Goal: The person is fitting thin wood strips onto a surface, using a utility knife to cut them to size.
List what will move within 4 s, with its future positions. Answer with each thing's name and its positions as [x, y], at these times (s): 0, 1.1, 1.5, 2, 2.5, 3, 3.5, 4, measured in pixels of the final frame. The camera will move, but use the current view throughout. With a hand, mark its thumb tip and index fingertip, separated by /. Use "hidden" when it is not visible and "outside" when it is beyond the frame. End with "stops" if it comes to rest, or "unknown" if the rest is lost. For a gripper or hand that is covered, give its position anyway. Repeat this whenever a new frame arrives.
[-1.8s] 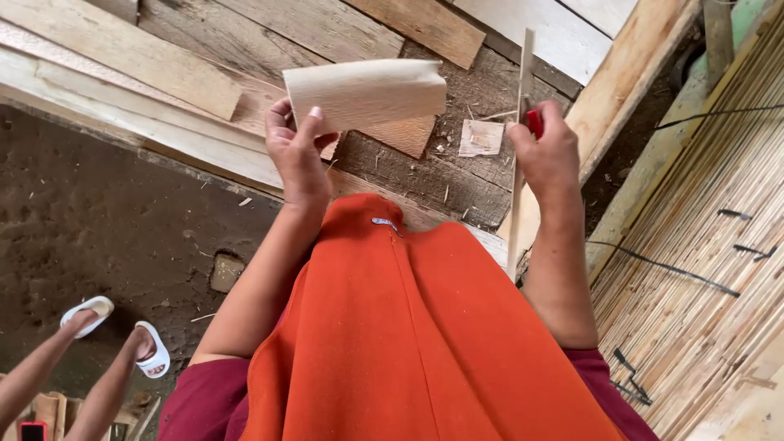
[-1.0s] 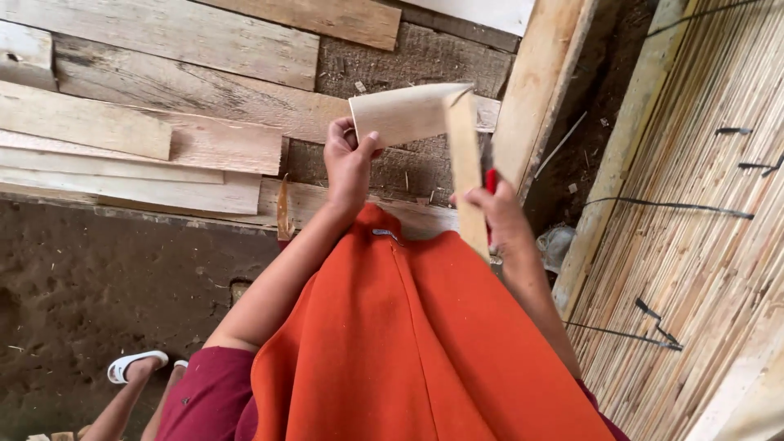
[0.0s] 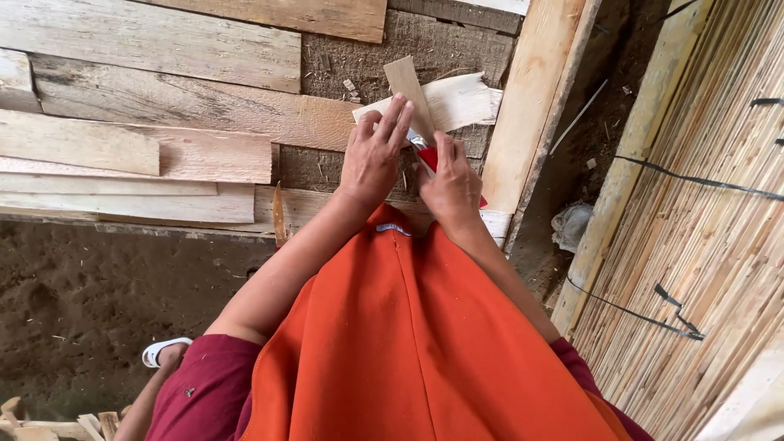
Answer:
red utility knife: [429, 157] [438, 163] [442, 168] [487, 132] [443, 116] [437, 123] stops
wide pale wood veneer piece: [426, 108] [424, 107] [418, 108] [415, 110] stops
left hand: [390, 144]/[409, 104] [417, 147]/[420, 107] [417, 140]/[415, 102] [413, 141]/[412, 98] [404, 145]/[410, 98] [343, 99]/[384, 73] [396, 133]/[405, 98] [396, 136]/[404, 92]
right hand: [422, 164]/[436, 133] [424, 169]/[441, 141] [423, 177]/[437, 141] [474, 132]/[476, 127] [432, 126]/[439, 108] [420, 141]/[430, 89] stops

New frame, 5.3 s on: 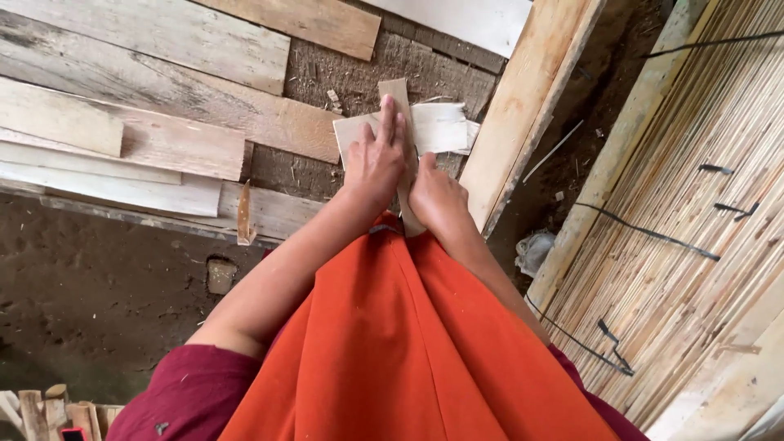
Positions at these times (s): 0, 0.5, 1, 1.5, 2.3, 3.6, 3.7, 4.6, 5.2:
red utility knife: [418, 165] [420, 125] [418, 145] [423, 145] [429, 183] [518, 129] [532, 121] [503, 136] [431, 150]
long narrow wood guide strip: [403, 157] [402, 152] [396, 141] [398, 153] [398, 158] [406, 168] [403, 167] [407, 173] [397, 179]
wide pale wood veneer piece: [399, 135] [399, 132] [398, 133] [400, 133] [404, 133] [362, 134] [357, 133] [364, 134] [366, 129]
small square wood scrap: [469, 137] [469, 137] [469, 137] [469, 137] [469, 137] [469, 137] [469, 137] [541, 155] hidden
left hand: [393, 162]/[398, 115] [390, 160]/[398, 118] [377, 152]/[400, 112] [398, 162]/[396, 116] [388, 157]/[402, 111] [395, 167]/[415, 117] [395, 167]/[415, 125] [393, 173]/[416, 118] [377, 163]/[393, 115]
right hand: [419, 173]/[424, 172] [417, 138]/[424, 138] [419, 154]/[427, 149] [424, 157]/[427, 156] [433, 194]/[438, 191] [515, 151]/[518, 128] [531, 142]/[537, 118] [480, 145]/[498, 140] [410, 158]/[429, 140]

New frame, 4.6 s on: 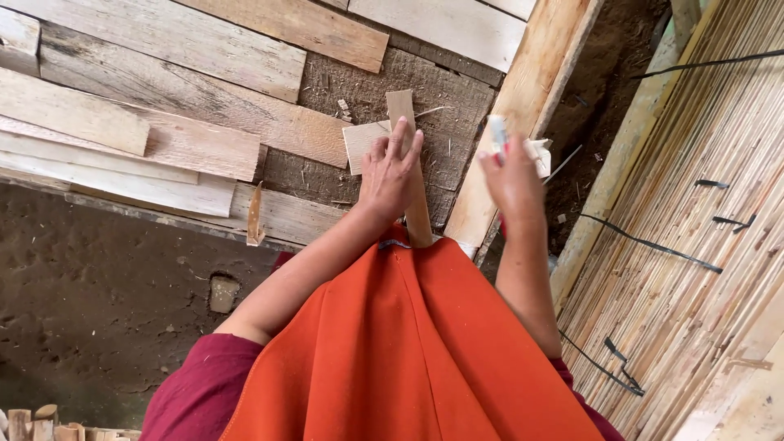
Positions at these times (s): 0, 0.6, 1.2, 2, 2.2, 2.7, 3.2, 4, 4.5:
red utility knife: [501, 149] [433, 161] [444, 139] [435, 90] [415, 86] [422, 73] [461, 78] [406, 82] [404, 81]
long narrow wood guide strip: [412, 169] [414, 167] [458, 151] [434, 154] stops
wide pale wood veneer piece: [369, 146] [367, 142] [382, 144] [304, 54] [283, 54] [274, 47] [279, 41] [264, 50] [275, 48]
left hand: [395, 183]/[419, 132] [381, 173]/[397, 128] [374, 162]/[399, 110] [327, 129]/[321, 103] [330, 129]/[324, 107] [337, 132]/[304, 90] [340, 133]/[304, 88] [337, 125]/[318, 85] [338, 124]/[318, 85]
right hand: [479, 157]/[496, 154] [412, 169]/[431, 152] [431, 142]/[444, 122] [421, 88]/[428, 66] [398, 89]/[404, 71] [406, 74]/[415, 53] [444, 79]/[452, 53] [380, 79]/[391, 58] [380, 81]/[389, 64]

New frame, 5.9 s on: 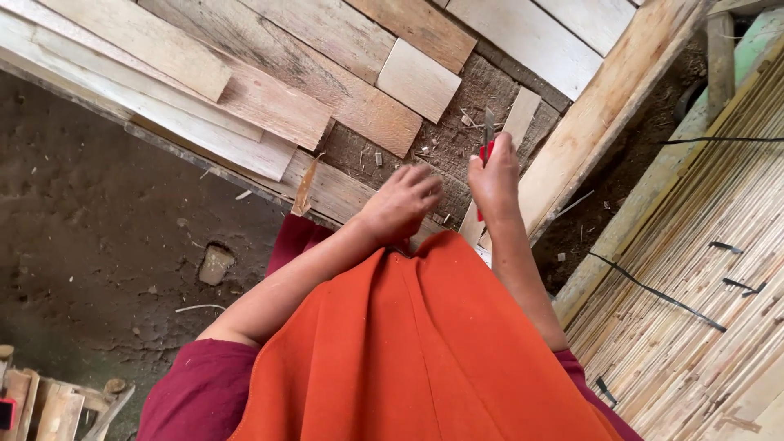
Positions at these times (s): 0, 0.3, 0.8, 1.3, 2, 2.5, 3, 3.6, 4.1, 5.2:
red utility knife: [486, 154] [455, 176] [434, 171] [431, 156] [425, 187] [432, 182] [434, 186] [387, 190] [436, 173] [442, 159]
wide pale wood veneer piece: [419, 80] [419, 80] [419, 80] [367, 121] [352, 155] [367, 151] [379, 149] [319, 165] [386, 134] [395, 131]
left hand: [428, 202]/[438, 195] [374, 168]/[391, 130] [307, 125]/[336, 73] [346, 173]/[356, 132] [336, 218]/[343, 211] [343, 172]/[342, 157] [342, 171]/[333, 176] [345, 208]/[353, 178] [350, 185]/[354, 149] [358, 147]/[365, 106]
right hand: [477, 163]/[489, 146] [441, 173]/[447, 167] [416, 161]/[429, 157] [410, 137]/[423, 143] [410, 170]/[421, 161] [418, 170]/[430, 162] [425, 169]/[437, 163] [368, 180]/[378, 172] [423, 155]/[435, 149] [423, 150]/[432, 146]

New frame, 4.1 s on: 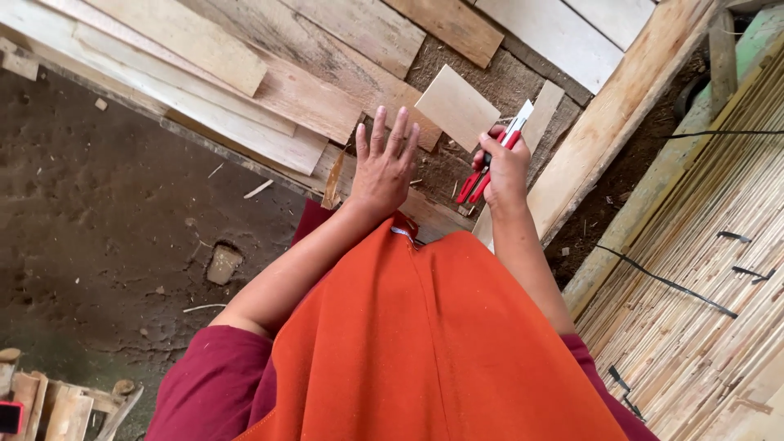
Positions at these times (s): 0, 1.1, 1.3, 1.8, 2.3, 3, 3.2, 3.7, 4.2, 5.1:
red utility knife: [496, 152] [500, 139] [501, 135] [498, 132] [496, 130] [513, 142] [536, 165] [523, 205] [484, 169] [468, 168]
long narrow wood guide strip: [521, 153] [521, 153] [521, 153] [521, 153] [521, 153] [521, 153] [553, 182] [560, 195] [539, 158] [524, 157]
wide pale wood veneer piece: [458, 108] [458, 109] [460, 107] [458, 111] [458, 111] [461, 113] [463, 114] [461, 119] [477, 128] [478, 129]
left hand: [408, 165]/[415, 129] [418, 128]/[427, 86] [419, 123]/[428, 87] [420, 117]/[428, 87] [419, 118]/[433, 89] [441, 120]/[449, 81] [465, 126]/[485, 85] [469, 116]/[492, 81] [480, 92]/[509, 70] [490, 132]/[508, 103]
right hand: [484, 134]/[495, 129] [482, 130]/[489, 127] [483, 127]/[488, 126] [477, 130]/[488, 130] [479, 132]/[485, 131] [498, 145]/[504, 137] [516, 172]/[544, 161] [504, 203]/[535, 197] [472, 162]/[507, 160] [457, 163]/[489, 161]

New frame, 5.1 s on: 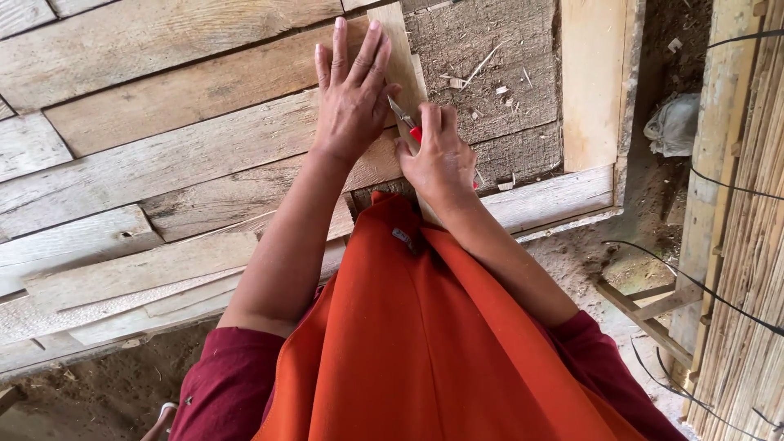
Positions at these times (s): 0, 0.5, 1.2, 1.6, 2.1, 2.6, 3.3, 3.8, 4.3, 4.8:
red utility knife: [415, 134] [432, 186] [452, 155] [422, 86] [419, 83] [423, 95] [429, 105] [426, 98] [426, 109] [433, 146]
left hand: [400, 83]/[388, 38] [398, 85]/[396, 41] [415, 107]/[391, 32] [416, 115]/[390, 38] [417, 102]/[391, 42] [416, 113]/[393, 46] [415, 118]/[392, 44] [418, 114]/[394, 45] [415, 121]/[394, 48] [417, 123]/[393, 45]
right hand: [407, 137]/[425, 109] [410, 195]/[439, 164] [447, 156]/[455, 149] [426, 95]/[434, 100] [419, 98]/[429, 99] [424, 102]/[433, 101] [429, 110]/[437, 107] [427, 102]/[433, 101] [426, 115]/[435, 119] [436, 161]/[445, 158]

